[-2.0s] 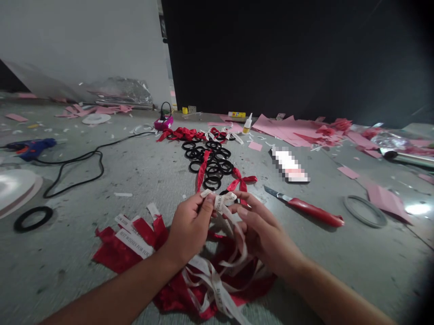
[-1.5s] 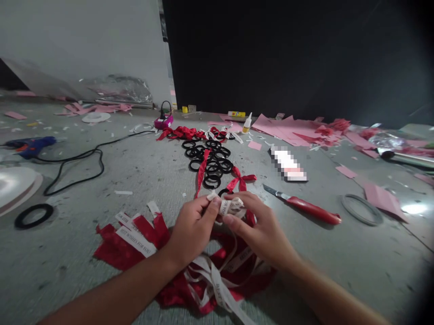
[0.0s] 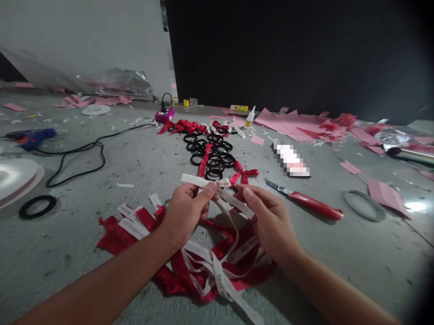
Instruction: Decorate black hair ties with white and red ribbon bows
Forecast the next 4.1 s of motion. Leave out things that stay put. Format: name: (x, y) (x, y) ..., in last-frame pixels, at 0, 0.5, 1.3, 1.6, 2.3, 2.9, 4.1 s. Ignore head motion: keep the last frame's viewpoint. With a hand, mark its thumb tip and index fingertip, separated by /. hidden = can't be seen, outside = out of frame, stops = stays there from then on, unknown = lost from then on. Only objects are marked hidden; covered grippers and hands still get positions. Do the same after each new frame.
white printed ribbon bow: (222, 190) (219, 190) (225, 197) (221, 197) (223, 195) (230, 198) (226, 202)
left hand: (218, 184)/(215, 198) (217, 183)/(212, 195) (225, 191)/(226, 203) (216, 182)/(216, 187) (236, 207)/(237, 195) (237, 213)/(237, 193) (231, 198)/(233, 205)
right hand: (242, 192)/(234, 187) (235, 206)/(240, 221) (233, 197)/(228, 206) (238, 198)/(233, 213) (239, 197)/(232, 205) (232, 202)/(231, 215) (234, 213)/(232, 218)

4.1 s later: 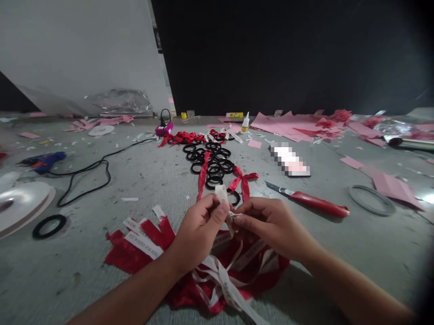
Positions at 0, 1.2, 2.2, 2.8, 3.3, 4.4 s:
white printed ribbon bow: (226, 208) (237, 212) (239, 205) (239, 204) (227, 200) (219, 200)
left hand: (229, 203)/(233, 210) (234, 219)/(236, 195) (232, 211)/(240, 221) (230, 221)/(225, 222) (222, 207)/(226, 209) (221, 200)/(219, 214)
right hand: (234, 218)/(234, 223) (234, 206)/(236, 218) (235, 208)/(232, 209) (232, 208)/(232, 215) (230, 212)/(231, 223) (229, 211)/(237, 229)

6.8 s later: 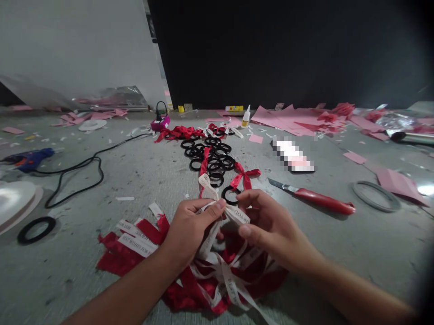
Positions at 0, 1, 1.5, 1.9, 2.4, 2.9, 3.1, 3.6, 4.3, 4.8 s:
white printed ribbon bow: (221, 205) (226, 219) (228, 216) (225, 215) (225, 215) (223, 212) (235, 204) (239, 198) (227, 218) (227, 215)
left hand: (228, 200)/(226, 216) (234, 213)/(232, 228) (235, 212)/(229, 229) (232, 212)/(228, 229) (234, 215)/(227, 233) (232, 211)/(230, 240) (228, 207)/(228, 216) (211, 198)/(210, 179) (226, 203)/(223, 224) (235, 209)/(229, 187)
right hand: (236, 226)/(235, 204) (239, 237)/(235, 239) (243, 222)/(244, 231) (246, 229)/(245, 235) (242, 221)/(253, 240) (244, 222)/(245, 240) (250, 207)/(263, 223) (248, 202)/(269, 216) (233, 220)/(234, 222) (232, 218)/(226, 218)

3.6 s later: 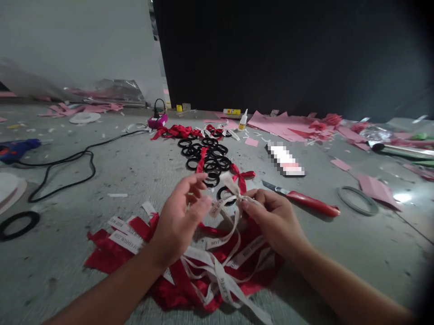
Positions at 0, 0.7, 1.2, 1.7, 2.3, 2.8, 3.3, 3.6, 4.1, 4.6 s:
white printed ribbon bow: (235, 198) (223, 217) (223, 214) (228, 206) hidden (216, 33) (194, 66) (221, 14) hidden (179, 114)
left hand: (209, 196)/(208, 178) (222, 202)/(219, 223) (231, 208)/(226, 187) (232, 217)/(245, 216) unknown
right hand: (243, 202)/(263, 216) (228, 219)/(229, 221) (228, 217)/(222, 217) (233, 211)/(229, 218) unknown

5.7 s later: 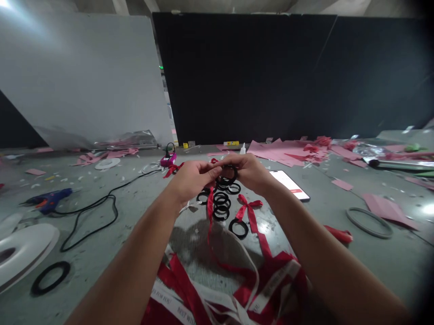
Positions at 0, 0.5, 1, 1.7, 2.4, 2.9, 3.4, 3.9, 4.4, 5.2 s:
black hair tie: (229, 173) (212, 159) (216, 160) (218, 153) (222, 159) (222, 147) (225, 150) (225, 156) (224, 153) (224, 156)
red utility knife: (336, 234) (336, 234) (278, 183) (254, 126) (283, 115) (258, 134) (262, 131) (283, 121) (261, 136) (284, 122)
left hand: (229, 170)/(225, 173) (215, 161)/(209, 165) (213, 155)/(210, 165) (223, 151)/(220, 164) (218, 144)/(215, 161) (223, 145)/(225, 156) (227, 150)/(226, 156) (220, 148)/(224, 158) stops
right hand: (218, 173)/(214, 171) (283, 189)/(282, 189) (267, 172)/(268, 173) (229, 151)/(227, 154) (245, 137)/(242, 151) (228, 153)/(223, 156) (231, 152)/(228, 160) (257, 137)/(253, 142) (235, 153)/(229, 156) (254, 140)/(257, 150)

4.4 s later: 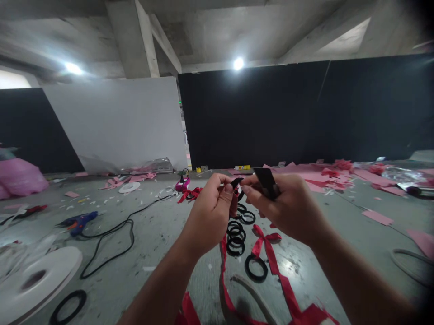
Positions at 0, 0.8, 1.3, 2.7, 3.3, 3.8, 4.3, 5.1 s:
black hair tie: (237, 187) (237, 190) (244, 193) (234, 180) (236, 186) (237, 189) (237, 186) (230, 202)
red utility knife: (269, 187) (283, 175) (272, 180) (243, 194) (248, 193) (251, 194) (267, 176) (258, 193)
left hand: (234, 183)/(236, 190) (234, 184)/(236, 191) (239, 186)/(244, 197) (230, 187)/(229, 189) (234, 191)/(234, 193) (236, 194)/(237, 194) (225, 183)/(228, 191) (235, 180)/(240, 182)
right hand: (247, 187)/(242, 190) (264, 175)/(268, 185) (247, 183)/(247, 188) (238, 199)/(241, 196) (243, 198)/(246, 198) (244, 199)/(248, 196) (255, 183)/(255, 181) (238, 191)/(237, 196)

